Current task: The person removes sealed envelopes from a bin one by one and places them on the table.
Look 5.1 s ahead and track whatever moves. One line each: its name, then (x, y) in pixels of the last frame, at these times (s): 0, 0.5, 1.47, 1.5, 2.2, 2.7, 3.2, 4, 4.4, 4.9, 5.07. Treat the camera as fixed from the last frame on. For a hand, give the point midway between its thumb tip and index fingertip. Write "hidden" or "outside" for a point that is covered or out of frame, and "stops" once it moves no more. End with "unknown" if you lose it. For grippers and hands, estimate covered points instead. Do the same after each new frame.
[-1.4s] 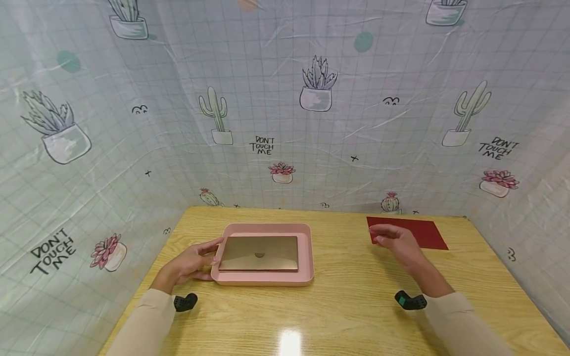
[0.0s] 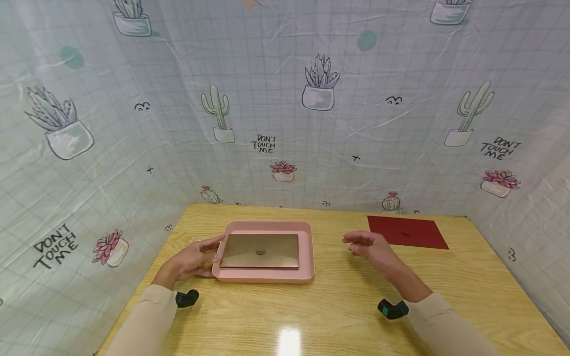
right hand: (347, 242) (342, 243) (328, 242) (327, 242) (314, 242) (302, 241) (296, 240) stops

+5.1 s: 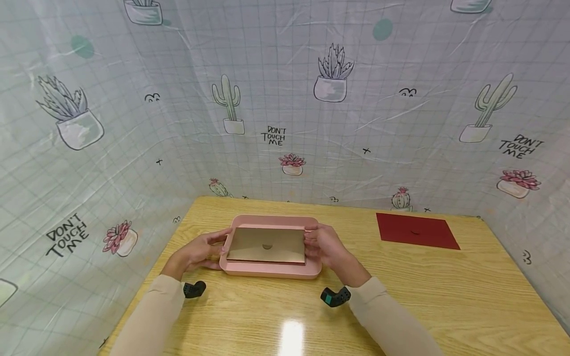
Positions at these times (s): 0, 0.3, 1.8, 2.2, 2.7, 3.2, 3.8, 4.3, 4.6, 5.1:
gold envelope: (267, 245) (267, 245) (265, 240) (266, 239) (266, 239) (271, 236) (282, 231) (290, 228) (293, 226) (301, 223)
pink plastic tray: (272, 248) (272, 248) (272, 248) (272, 248) (272, 248) (272, 248) (271, 248) (268, 248) (265, 249) (260, 250)
right hand: (303, 233) (303, 233) (300, 232) (296, 231) (296, 232) (303, 231) (315, 228) (323, 225) (327, 224) (333, 221)

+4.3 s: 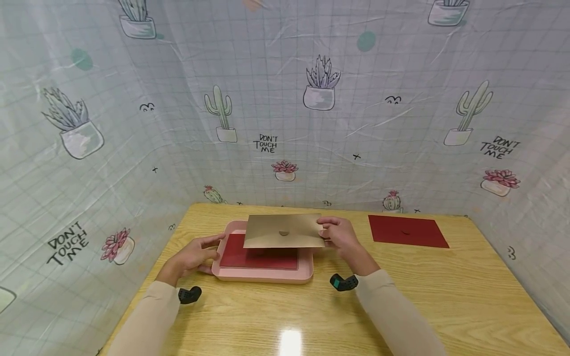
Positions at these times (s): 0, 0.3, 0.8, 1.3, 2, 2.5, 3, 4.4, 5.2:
gold envelope: (284, 231) (288, 230) (295, 227) (300, 224) (306, 222) (311, 221) (315, 221) (328, 219) (333, 217)
pink plastic tray: (264, 252) (261, 253) (255, 254) (250, 254) stops
left hand: (220, 246) (218, 247) (213, 248) (208, 249) stops
right hand: (316, 228) (320, 226) (326, 224) (331, 222) (338, 219) (342, 219) (346, 219) (358, 217) (364, 216)

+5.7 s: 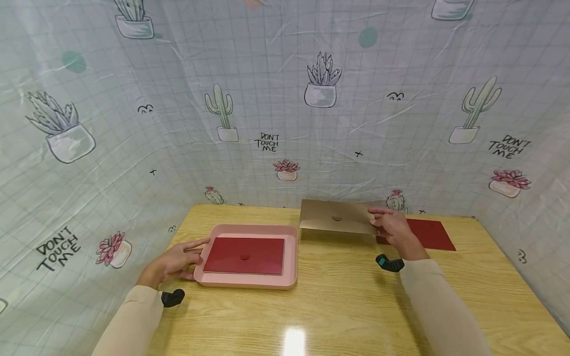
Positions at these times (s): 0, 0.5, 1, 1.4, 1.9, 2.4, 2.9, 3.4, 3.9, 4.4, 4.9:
gold envelope: (338, 217) (338, 218) (338, 218) (337, 219) (336, 219) (335, 220) (336, 223) (335, 225) stops

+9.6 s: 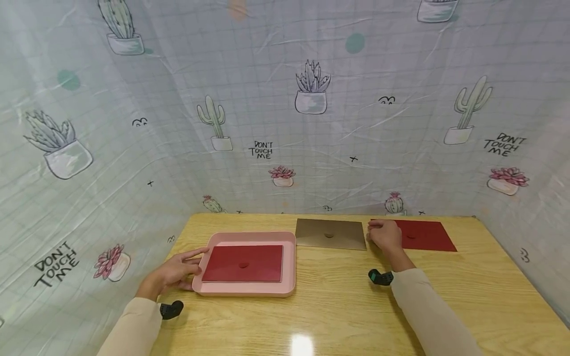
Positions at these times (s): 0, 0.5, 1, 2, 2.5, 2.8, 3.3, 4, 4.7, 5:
right hand: (367, 230) (362, 228) (361, 227) (367, 231) (365, 231) (359, 231) (341, 239) (328, 246) (315, 249) (309, 252)

